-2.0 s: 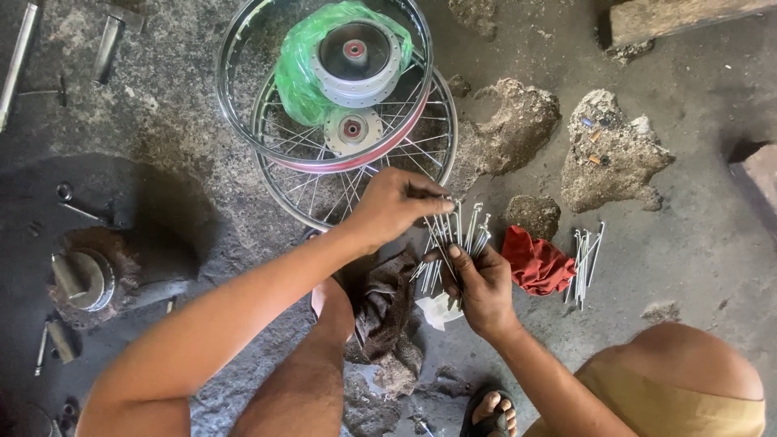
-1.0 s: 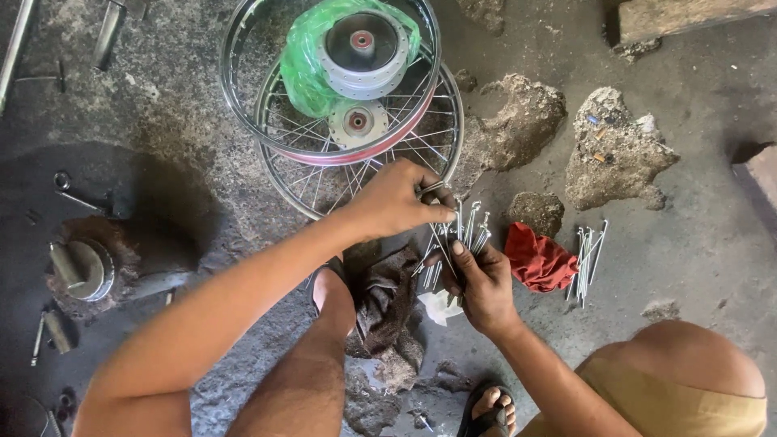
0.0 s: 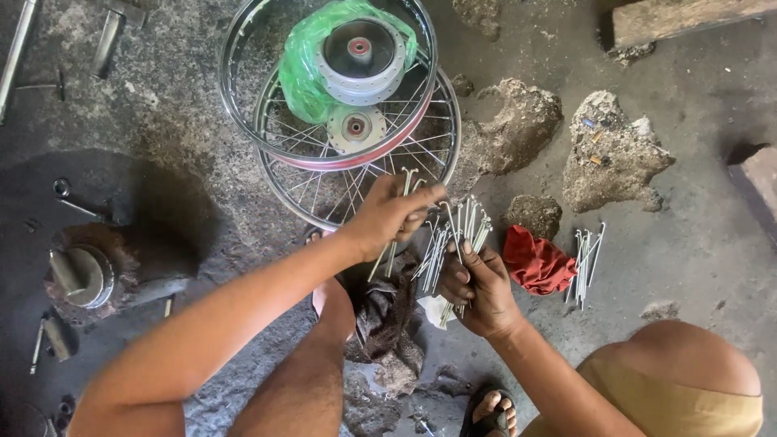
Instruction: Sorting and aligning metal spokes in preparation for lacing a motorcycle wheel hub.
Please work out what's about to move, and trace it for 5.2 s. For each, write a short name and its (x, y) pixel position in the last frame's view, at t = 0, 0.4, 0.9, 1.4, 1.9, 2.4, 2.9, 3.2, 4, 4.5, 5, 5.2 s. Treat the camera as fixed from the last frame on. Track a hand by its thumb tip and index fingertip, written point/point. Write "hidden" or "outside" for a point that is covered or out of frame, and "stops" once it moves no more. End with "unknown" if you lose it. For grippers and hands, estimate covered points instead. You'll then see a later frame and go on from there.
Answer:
bunch of metal spokes: (466, 240) (475, 240) (492, 249) (495, 248) (464, 248) (461, 248) (466, 246) (493, 235) (481, 265) (492, 243) (498, 242) (503, 242)
bunch of metal spokes: (396, 225) (406, 228) (428, 230) (435, 227) (429, 186) (425, 203) (417, 197) (425, 187) (458, 213) (399, 167) (459, 219) (454, 217)
left hand: (439, 187)/(426, 205) (466, 217)/(460, 210) (492, 227)/(486, 211) (492, 213)/(481, 213) (463, 233)/(453, 202) (465, 238)/(458, 215) (464, 224)/(465, 205) (477, 223)/(480, 204) (490, 235)/(451, 239) (412, 83)/(424, 122) (492, 241)/(475, 229) (497, 238)/(487, 231)
right hand: (470, 244)/(454, 248) (470, 246)/(457, 251) (487, 249)/(470, 251) (489, 247)/(471, 251) (451, 253)/(446, 267) (450, 255)/(445, 273) (457, 253)/(453, 270) (478, 241)/(477, 261) (473, 267)/(475, 263) (485, 251)/(485, 235) (482, 245)/(476, 270) (479, 245)/(474, 271)

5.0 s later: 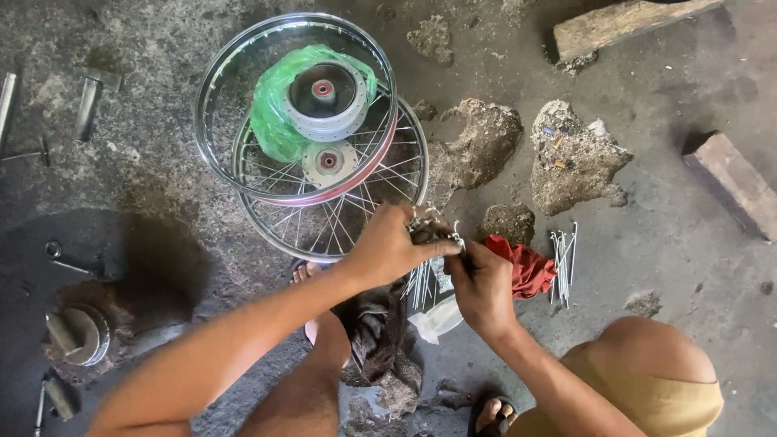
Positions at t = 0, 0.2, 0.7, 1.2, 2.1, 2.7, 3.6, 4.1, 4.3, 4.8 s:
bunch of metal spokes: (459, 244) (462, 243) (456, 239) (463, 232) (443, 249) (447, 252) (464, 223) (470, 233) stops
bunch of metal spokes: (421, 227) (416, 226) (420, 224) (407, 232) (397, 229) (400, 231) (372, 221) (348, 227) (356, 229) (360, 227)
bunch of metal spokes: (419, 284) (419, 284) (419, 284) (419, 284) (419, 284) (419, 284) (419, 284) (419, 284) (417, 257) (432, 251)
left hand: (453, 244)/(438, 235) (457, 241)/(448, 235) (458, 246)/(447, 236) (447, 232)/(441, 225) (444, 232)/(433, 227) (446, 233)/(436, 226) (398, 201)/(381, 222) (374, 200)/(370, 229) (378, 208)/(380, 236) (384, 211)/(385, 236)
right hand: (447, 249)/(445, 273) (444, 249)/(441, 274) (440, 253)/(443, 259) (463, 243)/(457, 242) (440, 254)/(445, 252) (436, 253)/(443, 247) (469, 239)/(473, 243) (432, 252)/(446, 252) (400, 275)/(442, 262) (416, 274)/(440, 258)

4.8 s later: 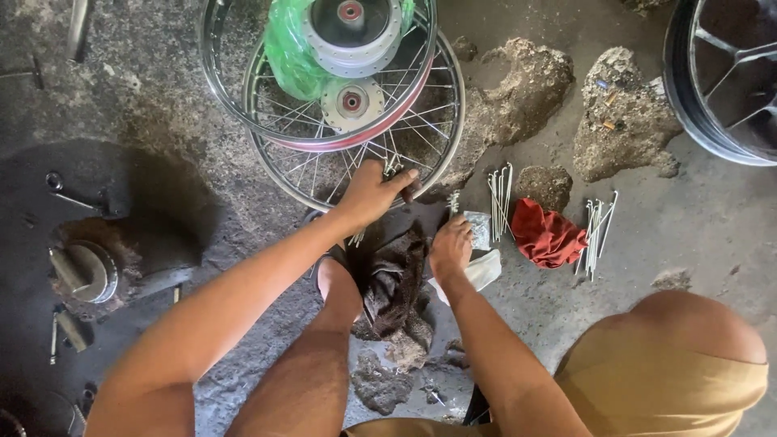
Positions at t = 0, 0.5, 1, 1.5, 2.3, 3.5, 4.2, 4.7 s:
bunch of metal spokes: (382, 189) (381, 219) (407, 223) (408, 225) (408, 231) (405, 231) (407, 233) (411, 241)
bunch of metal spokes: (453, 218) (436, 233) (458, 276) (505, 292) (489, 272) (486, 276) (492, 284) (489, 264)
left hand: (411, 173)/(409, 201) (406, 176)/(400, 203) (463, 227)/(448, 215) (464, 233)/(451, 220) (462, 225)/(457, 223) (451, 227)/(437, 224) (466, 231)/(449, 222) (423, 191)/(444, 204)
right hand: (431, 240)/(458, 225) (435, 222)/(429, 217) (455, 252)/(454, 256) (454, 246)/(453, 248) (457, 248)/(463, 247) (461, 248)/(451, 249) (460, 247)/(445, 249) (470, 242)/(454, 241)

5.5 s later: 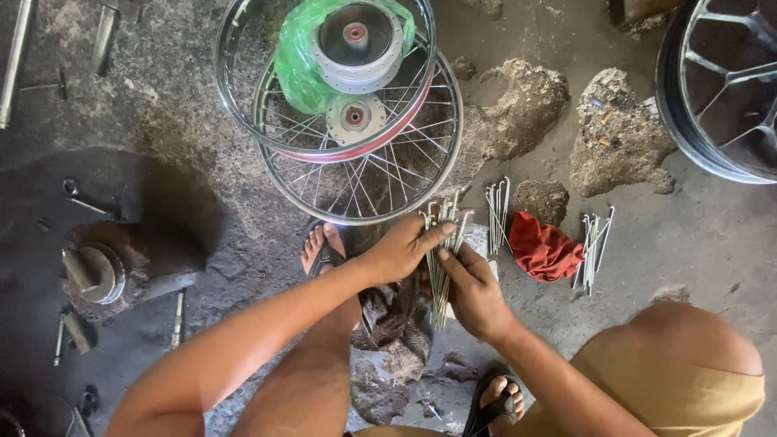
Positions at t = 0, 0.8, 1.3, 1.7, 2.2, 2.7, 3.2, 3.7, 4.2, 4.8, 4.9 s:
bunch of metal spokes: (448, 252) (469, 234) (458, 246) (452, 246) (453, 246) stops
left hand: (450, 219)/(414, 250) (461, 229)/(455, 214) (440, 225)/(434, 230) (445, 227)/(438, 222) (449, 227)/(442, 219) (446, 224)/(440, 219) (442, 222)/(438, 217) (445, 223)/(445, 220) (447, 227)/(443, 224) (447, 230)/(447, 224) (467, 231)/(450, 218)
right hand: (450, 251)/(440, 257) (459, 239)/(454, 236) (447, 243)/(443, 246) (440, 248)/(437, 253) (442, 247)/(440, 255) (448, 245)/(440, 253) (446, 242)/(436, 252) (444, 247)/(437, 256) (443, 248)/(434, 259) stops

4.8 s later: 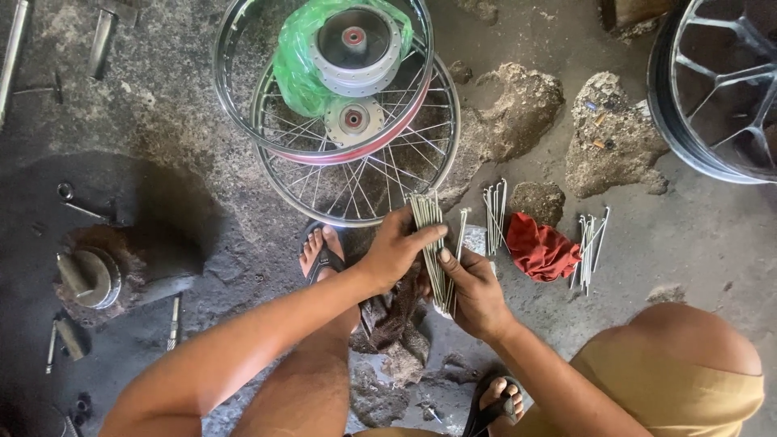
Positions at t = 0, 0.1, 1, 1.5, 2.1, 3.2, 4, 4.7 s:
bunch of metal spokes: (495, 215) (495, 215) (495, 215) (495, 215) (495, 215) (505, 199) (516, 197) (621, 139)
bunch of metal spokes: (431, 243) (431, 243) (428, 244) (433, 245) (389, 280) (385, 298) stops
bunch of metal spokes: (459, 248) (459, 248) (451, 249) (457, 245) (441, 238) (435, 259) stops
left hand: (447, 231)/(447, 225) (467, 232)/(450, 220) (447, 237)/(441, 232) (441, 238)/(447, 237) (413, 278)/(408, 255) (406, 294)/(403, 275) (400, 296)/(402, 276) (392, 297)/(395, 289)
right hand: (444, 249)/(434, 261) (443, 249)/(433, 263) (447, 249)/(433, 263) (444, 247)/(432, 252) (435, 248)/(440, 247) (481, 215)/(516, 198) (500, 204)/(512, 196) (604, 159)/(611, 160)

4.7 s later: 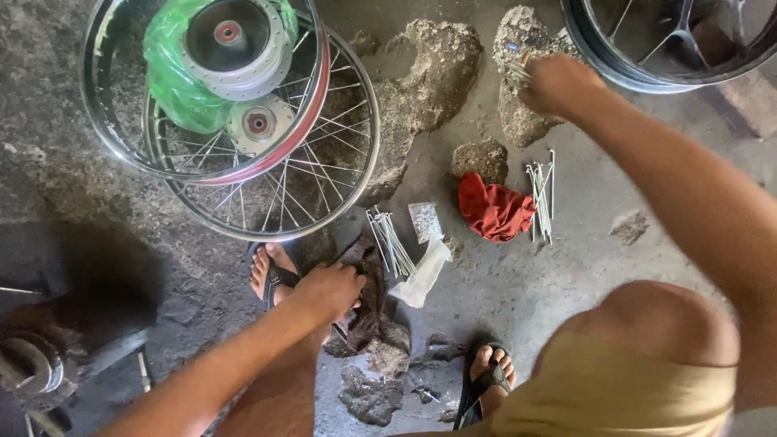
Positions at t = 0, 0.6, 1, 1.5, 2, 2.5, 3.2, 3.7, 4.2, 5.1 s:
bunch of metal spokes: (529, 75) (555, 162) (559, 163) (577, 160) (591, 171) (503, 149) (212, 399) (193, 393) (154, 415) (193, 382)
bunch of metal spokes: (340, 306) (345, 298) (344, 296) (343, 297) (343, 287) hidden hidden hidden hidden hidden
bunch of metal spokes: (540, 197) (552, 176) (560, 179) (576, 172) (592, 174) (510, 143) (364, 260) (360, 258) (359, 256) (364, 253)
left hand: (346, 301)/(348, 291) (357, 287)/(353, 278) (352, 284)/(343, 288) (341, 286)/(342, 281) (344, 283)/(342, 281) (368, 263)/(367, 255) (359, 239)/(349, 258) (341, 244)/(338, 252) (345, 235)/(345, 227) (348, 233)/(350, 218)
right hand: (533, 91)/(541, 89) (543, 177)/(565, 169) (551, 177)/(568, 165) (573, 162)/(586, 148) (589, 161)/(584, 166) (531, 158)/(502, 168) (365, 254)/(366, 260) (357, 250)/(356, 252) (353, 249)/(354, 241) (358, 251)/(355, 243)

